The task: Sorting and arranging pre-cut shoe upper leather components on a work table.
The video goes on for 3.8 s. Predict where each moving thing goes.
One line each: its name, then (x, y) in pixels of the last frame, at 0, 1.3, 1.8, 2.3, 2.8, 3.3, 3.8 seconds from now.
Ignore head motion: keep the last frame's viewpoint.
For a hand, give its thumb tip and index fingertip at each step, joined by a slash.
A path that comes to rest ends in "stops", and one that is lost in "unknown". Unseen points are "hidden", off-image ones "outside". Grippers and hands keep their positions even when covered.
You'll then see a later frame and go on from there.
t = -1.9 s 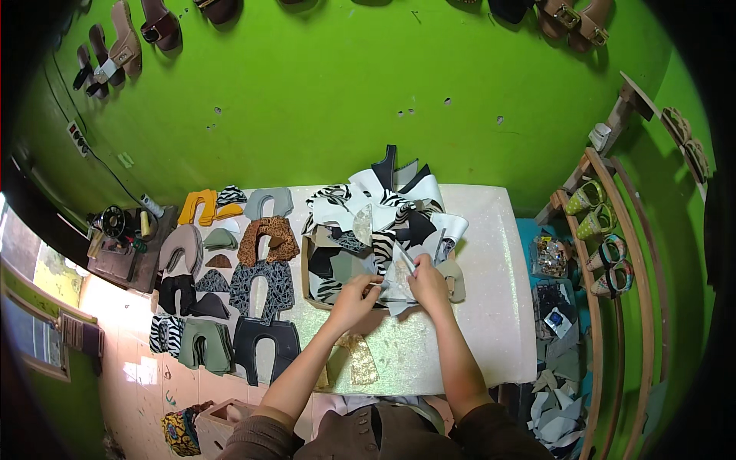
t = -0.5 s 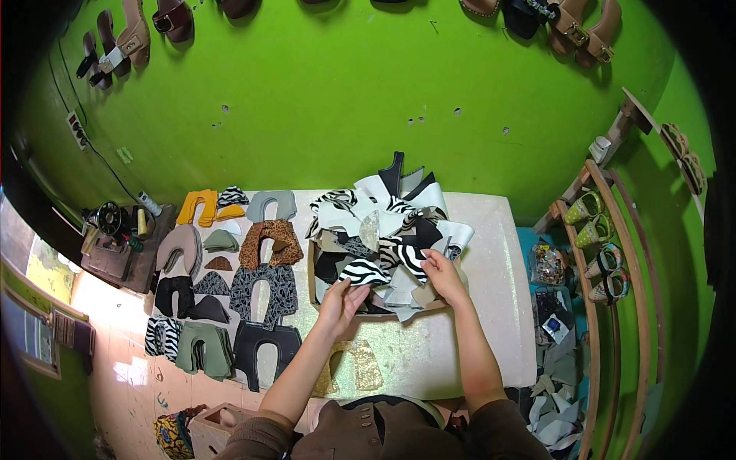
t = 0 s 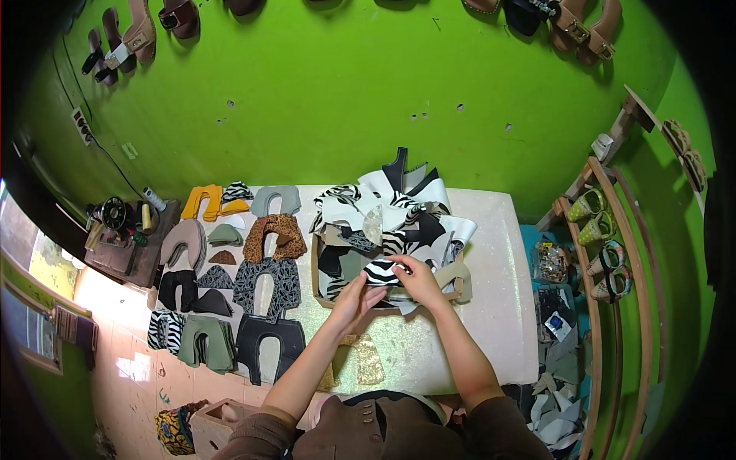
small zebra-print toe piece: (379, 275) (363, 270) hidden hidden hidden hidden hidden
small zebra-print toe piece: (383, 271) (364, 268) hidden hidden hidden hidden hidden
small zebra-print toe piece: hidden (404, 270) (383, 274) (369, 281) (308, 287) (240, 259) (229, 201)
left hand: (362, 272)/(377, 275) (353, 272)/(362, 273) (366, 279)/(377, 279) (361, 283)/(370, 283) (309, 292)/(314, 286) (238, 269)/(240, 265) (226, 216)/(223, 204)
right hand: (394, 269)/(388, 259) (420, 270)/(413, 266) (401, 273)/(395, 259) (384, 282)/(378, 267) (318, 302)/(311, 267) (252, 271)/(252, 247) (239, 213)/(242, 199)

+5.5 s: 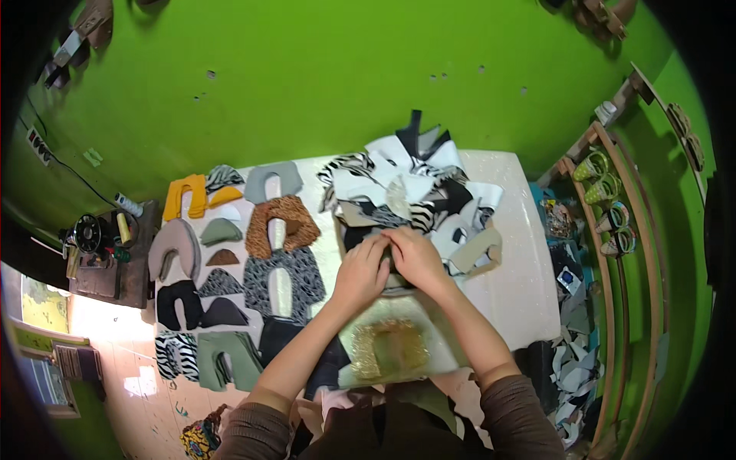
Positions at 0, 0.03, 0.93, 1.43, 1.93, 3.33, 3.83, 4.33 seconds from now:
U-shaped zebra-print upper: (422, 216) (422, 216) (435, 214) (444, 224) (431, 239) (191, 352) (180, 349) (173, 351)
left hand: (386, 262)/(386, 242) (395, 260)/(394, 239) (446, 241)/(437, 217) (454, 254)/(454, 226) (406, 232)/(414, 230) (186, 352)/(180, 342) (172, 348)/(167, 341) (171, 351)/(161, 338)
right hand: (393, 245)/(386, 235) (402, 243)/(394, 232) (448, 199)/(448, 194) (453, 214)/(444, 206) (449, 228)/(440, 223) (221, 359)/(205, 343) (206, 358)/(196, 343) (201, 360)/(191, 345)

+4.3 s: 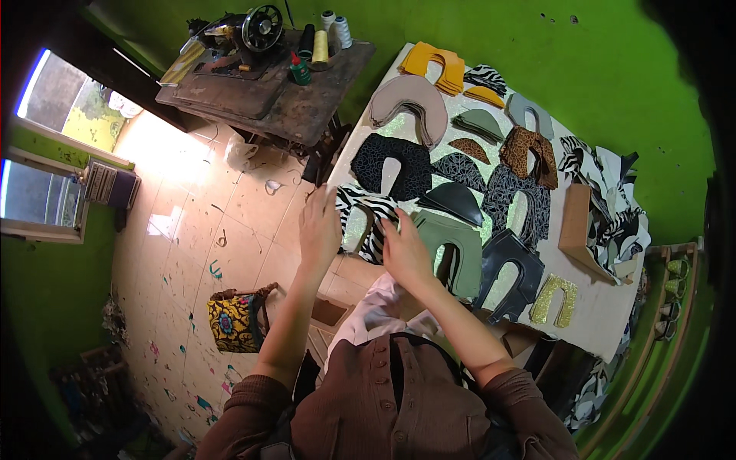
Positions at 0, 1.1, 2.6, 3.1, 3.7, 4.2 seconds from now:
U-shaped zebra-print upper: (366, 215) (339, 211) stops
U-shaped zebra-print upper: hidden (630, 230) (632, 235) (599, 219) stops
U-shaped zebra-print upper: hidden hidden (637, 246) (608, 225) (606, 220) (648, 218)
left hand: (339, 212)/(334, 190) (510, 260)/(516, 252) (614, 247)/(617, 222) (605, 218)/(606, 212) (603, 211)/(601, 213) (604, 206)/(604, 211)
right hand: (390, 239)/(387, 217) (505, 267)/(508, 258) (645, 234)/(644, 230) (612, 230)/(612, 225) (608, 228)/(609, 221) (655, 226)/(656, 220)

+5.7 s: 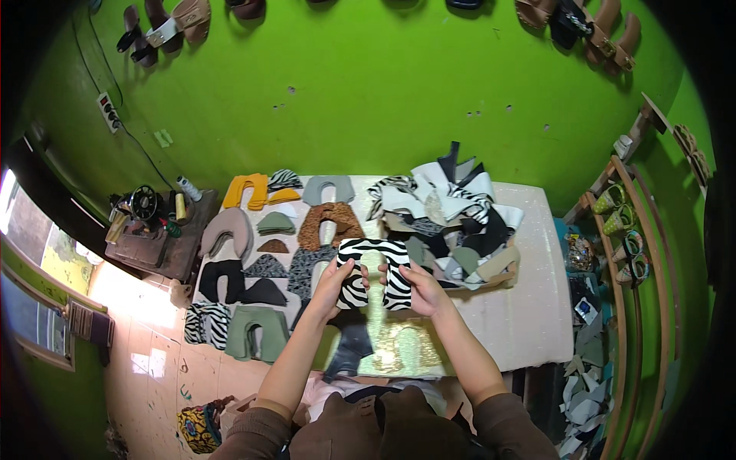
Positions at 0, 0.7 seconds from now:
U-shaped zebra-print upper: (371, 266) (230, 313)
U-shaped zebra-print upper: (374, 263) (234, 312)
left hand: (351, 259)/(357, 258) (215, 306)/(215, 299)
right hand: (402, 266)/(389, 256) (249, 314)/(245, 309)

